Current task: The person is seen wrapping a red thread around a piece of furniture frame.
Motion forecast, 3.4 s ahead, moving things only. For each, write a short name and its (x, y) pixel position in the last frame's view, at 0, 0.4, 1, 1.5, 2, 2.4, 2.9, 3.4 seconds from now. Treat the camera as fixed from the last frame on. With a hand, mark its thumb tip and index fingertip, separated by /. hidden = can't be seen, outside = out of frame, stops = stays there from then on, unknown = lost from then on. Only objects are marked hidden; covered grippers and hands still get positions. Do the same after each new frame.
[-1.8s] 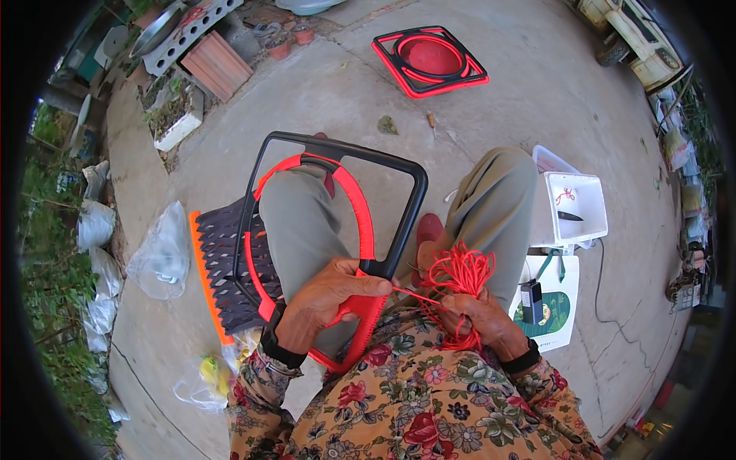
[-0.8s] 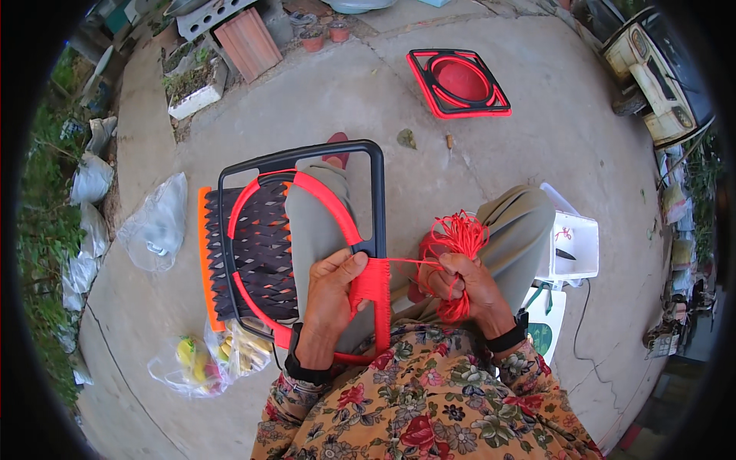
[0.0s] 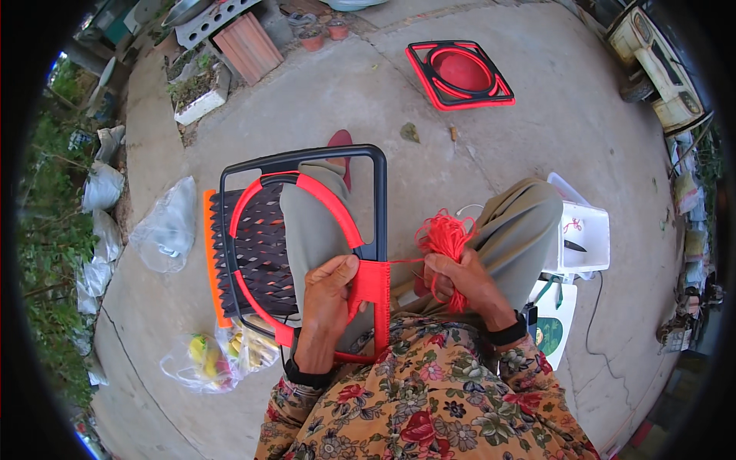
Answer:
bundle of red thread: (446, 247) (559, 215) (561, 214) (582, 238) (594, 243) (528, 231) (548, 209) (600, 227)
left hand: (352, 258)/(364, 262) (350, 254)/(361, 259) (340, 251)/(350, 257) (338, 249)/(349, 255) (342, 250)/(351, 255) (342, 252)/(352, 255) (352, 247)/(364, 255) (350, 248)/(362, 254)
right hand: (434, 256)/(432, 254) (574, 226)/(557, 214) (563, 221)/(561, 212) (601, 236)/(599, 234) (609, 234)/(605, 236) (541, 216)/(526, 218) (561, 218)/(560, 198) (617, 213)/(612, 212)

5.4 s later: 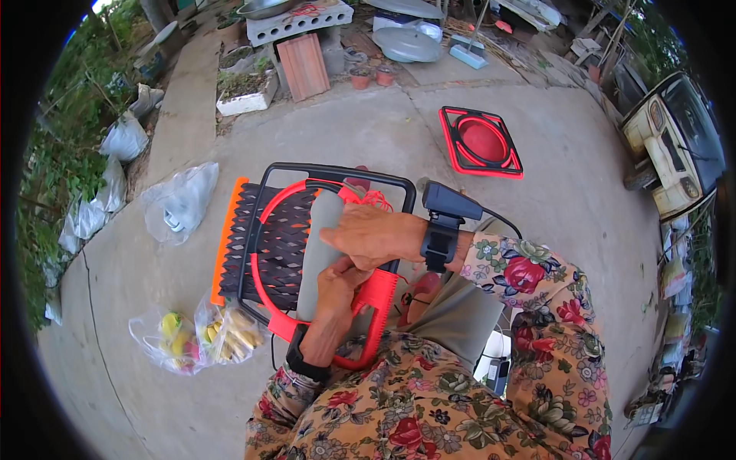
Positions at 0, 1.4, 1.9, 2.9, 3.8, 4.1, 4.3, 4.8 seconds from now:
black and red stool frame: (325, 258) (320, 257) (318, 254) (324, 251) (327, 249) (328, 248) (328, 249) (325, 240)
bundle of red thread: (366, 204) (442, 258) (553, 244) (446, 287) (460, 296) (549, 284) (555, 295) (512, 301)
left hand: (365, 263)/(367, 257) (370, 260)/(370, 253) (367, 262)/(365, 248) (365, 263)/(367, 264) (379, 261)/(384, 265) (379, 258)/(385, 263) (380, 259)/(384, 263) (372, 253)/(373, 255)
right hand: (352, 254)/(344, 242) (465, 271)/(460, 250) (571, 243)/(540, 224) (429, 294)/(430, 292) (449, 304)/(447, 307) (556, 275)/(538, 274) (570, 287)/(556, 283) (521, 289)/(509, 290)

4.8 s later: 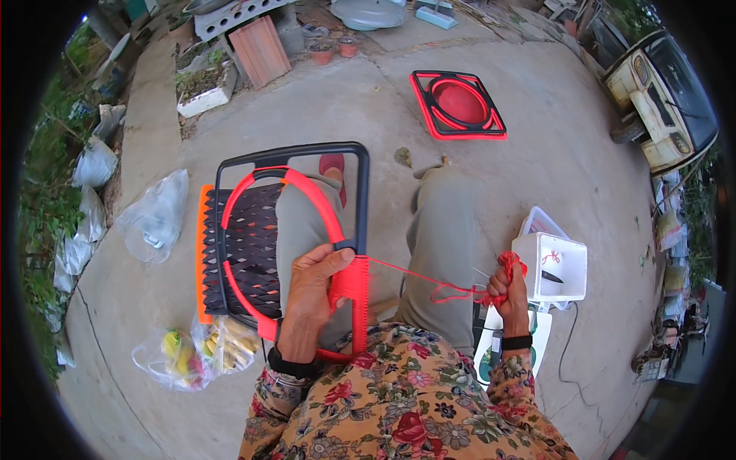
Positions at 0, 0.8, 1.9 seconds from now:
bundle of red thread: (507, 274) (515, 256) (443, 277)
left hand: (346, 251)/(349, 252) (317, 245)/(298, 229) (438, 288)/(436, 266)
right hand: (515, 260)/(503, 262) (530, 253)/(522, 240) (453, 290)/(451, 263)

